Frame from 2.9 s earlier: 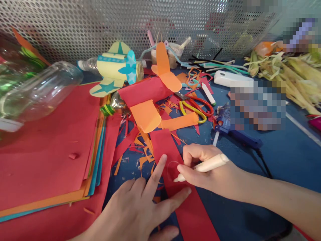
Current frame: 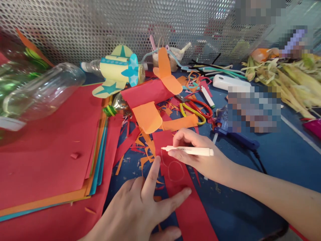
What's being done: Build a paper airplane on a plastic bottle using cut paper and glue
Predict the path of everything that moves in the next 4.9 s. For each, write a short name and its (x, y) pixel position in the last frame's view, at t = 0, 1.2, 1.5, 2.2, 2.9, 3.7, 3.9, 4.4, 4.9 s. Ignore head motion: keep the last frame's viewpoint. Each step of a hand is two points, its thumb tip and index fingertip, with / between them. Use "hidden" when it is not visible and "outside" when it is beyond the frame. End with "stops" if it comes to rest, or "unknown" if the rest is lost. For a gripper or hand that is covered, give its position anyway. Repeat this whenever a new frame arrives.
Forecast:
white marker pen: (189, 151) (203, 154) (206, 155) (208, 156) (213, 173) (208, 179) (208, 183) (209, 191) (216, 186)
left hand: (166, 220)/(189, 191) (166, 222)/(190, 191) (168, 224)/(190, 191) (168, 223)/(192, 192) (164, 200)/(168, 184) (164, 195)/(168, 183) (164, 196)/(168, 184) (162, 197)/(168, 186) (164, 197)/(170, 183)
right hand: (170, 153)/(177, 151) (183, 148)/(195, 152) (185, 151)/(197, 154) (188, 153)/(199, 155) (186, 176)/(201, 177) (183, 181)/(198, 181) (183, 187)/(197, 185) (186, 200)/(201, 196) (191, 190)/(206, 189)

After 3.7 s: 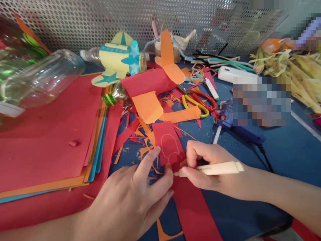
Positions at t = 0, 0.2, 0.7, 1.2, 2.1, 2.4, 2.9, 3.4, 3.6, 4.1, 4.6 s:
white marker pen: (209, 170) (209, 173) (209, 182) (217, 177) (222, 159) (224, 172) (220, 185) (209, 184) (207, 183) (206, 174) (208, 167)
left hand: (162, 185)/(166, 173) (162, 186)/(167, 175) (161, 187)/(167, 177) (162, 186)/(168, 174) (164, 186)/(170, 171) (164, 186)/(170, 171) (161, 186)/(169, 172) (160, 186)/(168, 173) (161, 186)/(167, 173) (146, 185)/(165, 172) (152, 185)/(168, 171)
right hand: (183, 171)/(198, 171) (183, 177)/(197, 175) (185, 190)/(201, 186) (190, 181)/(206, 179) (196, 159)/(211, 164) (203, 174)/(217, 175) (200, 194)/(214, 189) (184, 196)/(198, 191) (182, 194)/(196, 188) (180, 182)/(198, 176) (179, 167)/(195, 169)

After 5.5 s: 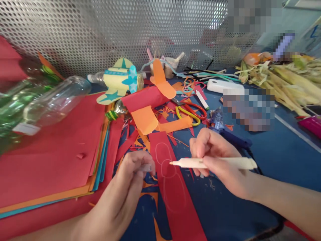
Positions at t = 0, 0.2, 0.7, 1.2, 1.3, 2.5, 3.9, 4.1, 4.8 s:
white marker pen: (213, 163) (203, 173) (197, 172) (184, 162) (181, 164) (183, 150) stops
clear marker cap: (146, 168) (153, 170) (159, 173) (155, 172) (153, 172) hidden hidden hidden hidden
red paper strip: (172, 181) (172, 181) (172, 181) (172, 181) (172, 181) (169, 186) (166, 147) (167, 144) (144, 121)
yellow-handled scissors: (186, 114) (186, 114) (186, 114) (186, 114) (186, 114) (183, 112) (212, 104) (219, 104) (215, 125)
left hand: (139, 175)/(152, 166) (146, 176)/(158, 165) (153, 179)/(162, 166) (153, 174)/(152, 170) (153, 173)/(151, 172) (155, 184)/(180, 177) (169, 132)/(161, 116) (171, 133)/(166, 118) (145, 93)/(141, 79)
right hand: (199, 156)/(204, 160) (190, 171)/(197, 171) (182, 174)/(190, 174) (180, 156)/(178, 164) (180, 161)/(176, 166) (191, 113)/(191, 108) (184, 111)/(195, 111) (189, 113)/(197, 112) (214, 130)/(198, 149)

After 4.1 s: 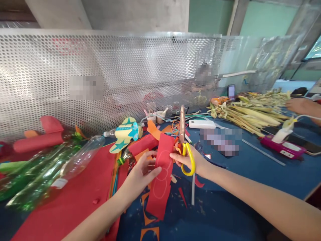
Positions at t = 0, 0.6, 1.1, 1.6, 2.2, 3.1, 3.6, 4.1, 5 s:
red paper strip: (161, 175) (146, 162) (150, 160) (149, 162) (148, 163) (147, 168) (147, 164) stops
yellow-handled scissors: (185, 146) (180, 159) (177, 173) (176, 174) (176, 177) stops
left hand: (163, 167)/(160, 158) (146, 150)/(144, 140) (144, 152)/(136, 134) (151, 153)/(138, 136) (152, 156)/(139, 136) (149, 158)/(140, 139) (148, 157)/(139, 140) stops
right hand: (169, 154)/(177, 151) (174, 162)/(179, 175) (174, 177)/(177, 190) (170, 182)/(180, 186) (166, 193)/(171, 192) (169, 190)/(167, 188) (170, 193)/(174, 193) (174, 189)/(176, 189) (173, 195)/(173, 188)

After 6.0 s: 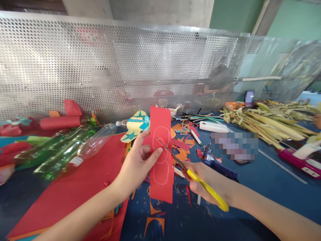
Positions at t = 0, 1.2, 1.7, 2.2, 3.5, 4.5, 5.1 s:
red paper strip: (161, 155) (167, 160) (168, 162) (168, 162) (169, 162) (172, 164) (171, 163)
left hand: (165, 148)/(154, 133) (169, 153)/(171, 155) (171, 155)/(173, 158) (171, 157)/(172, 158) (166, 151)/(167, 155) (169, 154)/(172, 155) (169, 153)/(171, 153)
right hand: (188, 185)/(187, 183) (189, 174)/(185, 194) (189, 176)/(184, 190) (187, 171)/(187, 193) (189, 175)/(176, 192) unknown

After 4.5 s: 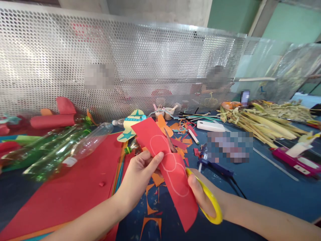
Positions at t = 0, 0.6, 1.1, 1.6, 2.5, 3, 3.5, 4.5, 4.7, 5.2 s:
red paper strip: (169, 163) (168, 163) (168, 163) (162, 163) (162, 166) (161, 166) (156, 164) (148, 161) (146, 160) (144, 158)
left hand: (166, 153)/(169, 155) (166, 152)/(168, 153) (165, 152)/(165, 157) (159, 147)/(162, 148) (164, 150)/(166, 149) (164, 149)/(165, 149) unknown

